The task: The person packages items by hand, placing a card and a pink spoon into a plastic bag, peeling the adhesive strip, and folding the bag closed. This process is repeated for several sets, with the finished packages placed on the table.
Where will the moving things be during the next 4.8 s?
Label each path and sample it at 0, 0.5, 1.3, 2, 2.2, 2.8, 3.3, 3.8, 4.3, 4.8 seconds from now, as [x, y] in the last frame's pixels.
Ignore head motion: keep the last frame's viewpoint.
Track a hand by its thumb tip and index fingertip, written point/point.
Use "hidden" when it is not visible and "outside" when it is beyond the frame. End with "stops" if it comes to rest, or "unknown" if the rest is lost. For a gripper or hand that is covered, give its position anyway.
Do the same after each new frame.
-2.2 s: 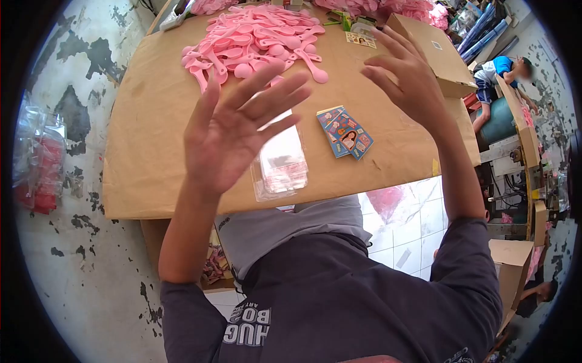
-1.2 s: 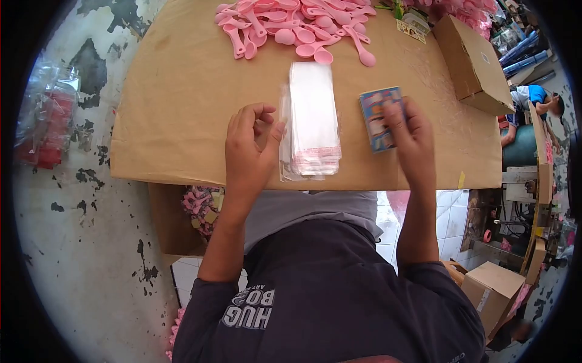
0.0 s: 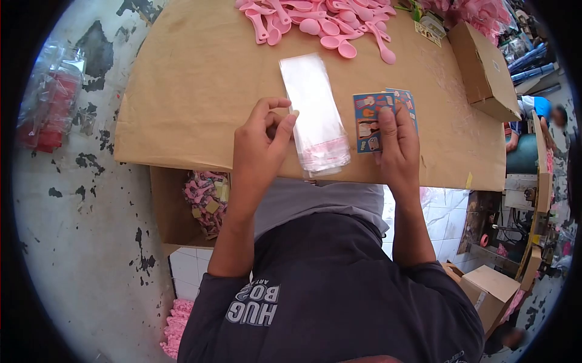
blue illustrated card: [373, 122] [400, 140] [363, 116] [344, 104] [326, 121] [331, 102] [331, 108] [316, 112] [306, 113] [286, 105]
clear plastic bag: hidden hidden [261, 98] [267, 91] [272, 89] [309, 93] [307, 96] [293, 98] [293, 104] [289, 101]
left hand: [294, 111]/[286, 105] [310, 117]/[284, 121] [264, 96]/[262, 86] [281, 88]/[283, 78] [284, 86]/[285, 76] [312, 92]/[307, 76] [305, 84]/[286, 43] [256, 70]/[259, 37] [291, 81]/[306, 52] [279, 76]/[299, 47]
right hand: [381, 108]/[374, 117] [400, 136]/[399, 131] [370, 122]/[366, 118] [352, 111]/[346, 111] [339, 123]/[336, 122] [346, 112]/[344, 109] [339, 116]/[331, 110] [339, 114]/[336, 111] [323, 113]/[344, 117] [309, 114]/[333, 99]

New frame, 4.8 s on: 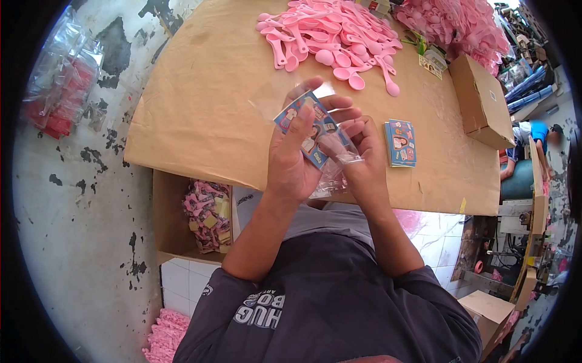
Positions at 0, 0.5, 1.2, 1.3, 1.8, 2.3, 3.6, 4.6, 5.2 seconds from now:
blue illustrated card: [311, 129] [292, 124] [260, 128] [259, 128] [237, 118] [290, 127] [334, 159] [338, 176] [335, 170]
clear plastic bag: [306, 125] [297, 129] [269, 136] [267, 135] [248, 120] [300, 133] [335, 152] [341, 170] [336, 163]
pink plastic spoon: [388, 80] [388, 80] [397, 68] [399, 67] [350, 145] [304, 136] [339, 133] [342, 156] [337, 148]
left hand: [303, 102]/[319, 78] [294, 101]/[309, 89] [253, 110]/[268, 101] [251, 111]/[265, 101] [202, 118]/[227, 82] [259, 110]/[288, 87] [339, 138]/[341, 117] [344, 158]/[338, 126] [324, 147]/[329, 134]
right hand: [322, 138]/[343, 127] [327, 150]/[337, 130] [383, 56]/[385, 44] [393, 52]/[393, 41] [378, 142]/[380, 136] [345, 155]/[343, 142] [345, 148]/[356, 112] [414, 112]/[417, 108] [356, 144]/[350, 138]

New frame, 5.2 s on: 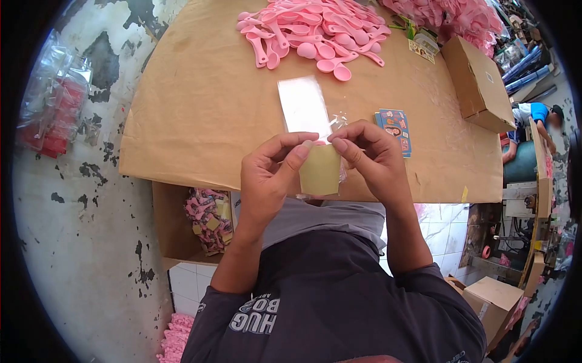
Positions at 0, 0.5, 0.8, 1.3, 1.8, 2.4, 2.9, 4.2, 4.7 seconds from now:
blue illustrated card: [320, 169] [325, 173] [326, 171] [257, 131] [204, 118] stops
clear plastic bag: [321, 162] [325, 172] [325, 169] [259, 130] [203, 115] stops
pink plastic spoon: [320, 145] [322, 150] [319, 149] [250, 127] [199, 113] stops
blue illustrated card: [396, 130] [396, 130] [396, 130] [396, 130] [396, 130] [396, 130] [393, 132] [421, 129] [434, 123]
clear plastic bag: hidden hidden hidden hidden [306, 132] [307, 128] [280, 138] [282, 141] [272, 124]
left hand: [306, 146]/[312, 131] [296, 157]/[301, 152] [305, 159]/[302, 139] [246, 143]/[238, 119] [220, 141]/[219, 119] [302, 143]/[310, 133] [286, 136]/[288, 125] [291, 145]/[292, 130] [265, 121]/[268, 110]
right hand: [341, 140]/[334, 134] [352, 149]/[342, 150] [338, 155]/[339, 143] [332, 150]/[337, 133] [320, 150]/[324, 138] [325, 173]/[327, 163] [389, 130]/[409, 136] [421, 121]/[412, 125] [427, 124]/[420, 121]

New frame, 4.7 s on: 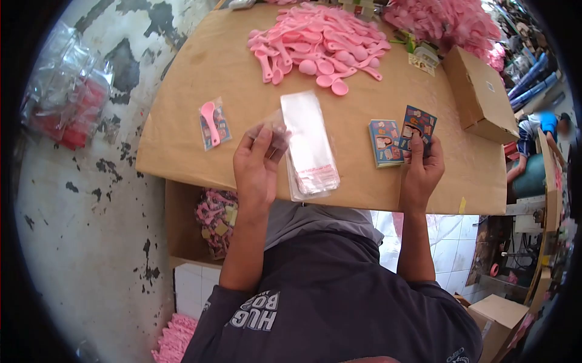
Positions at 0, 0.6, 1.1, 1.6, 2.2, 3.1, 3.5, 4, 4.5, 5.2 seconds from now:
blue illustrated card: [417, 130] [358, 151] [358, 162] [340, 141] [315, 142] [250, 131] [247, 140] [222, 122] [275, 132] [290, 134]
clear plastic bag: [271, 132] [311, 142] [324, 140] [337, 137] [314, 142] [256, 137] [256, 147] [235, 127] [285, 140] [296, 150]
pink plastic spoon: [333, 78] [333, 78] [333, 78] [333, 78] [333, 78] [333, 78] [333, 76] [327, 153] [290, 143] [286, 132]
left hand: [265, 130]/[268, 121] [308, 142]/[310, 124] [324, 140]/[327, 126] [333, 140]/[334, 126] [302, 114]/[289, 78] [240, 110]/[251, 101] [236, 121]/[246, 111] [203, 111]/[214, 96] [254, 116]/[274, 103] [274, 111]/[306, 100]
right hand: [417, 133]/[411, 131] [366, 154]/[360, 155] [365, 165]/[360, 163] [363, 152]/[365, 147] [332, 147]/[334, 147] [338, 116]/[340, 106] [350, 77]/[349, 70] [358, 151]/[355, 145] [323, 161]/[324, 149] [336, 147]/[318, 133]

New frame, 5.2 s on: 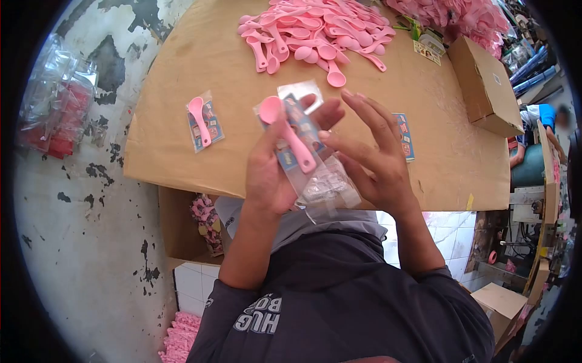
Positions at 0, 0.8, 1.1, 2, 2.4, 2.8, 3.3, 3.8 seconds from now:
blue illustrated card: [293, 134] [321, 160] [332, 176] [317, 171] [325, 173] [336, 186] [329, 174] [200, 117]
clear plastic bag: [300, 152] [324, 143] [335, 158] [317, 161] [325, 168] [336, 181] [329, 169] [200, 115]
pink plastic spoon: [287, 132] [321, 132] [338, 149] [315, 142] [325, 149] [331, 154] [328, 153] [196, 115]
left hand: [273, 108]/[310, 93] [325, 138]/[319, 108] [338, 156]/[326, 111] [312, 145]/[316, 128] [313, 146]/[318, 125] [304, 151]/[314, 147] [323, 173]/[317, 137] [186, 138]/[187, 113]
right hand: [347, 149]/[327, 134] [352, 133]/[370, 94] [354, 117]/[350, 99] [358, 139]/[348, 130] [350, 144]/[342, 136] [365, 150]/[355, 153] [346, 155]/[366, 124] [368, 147]/[375, 137]

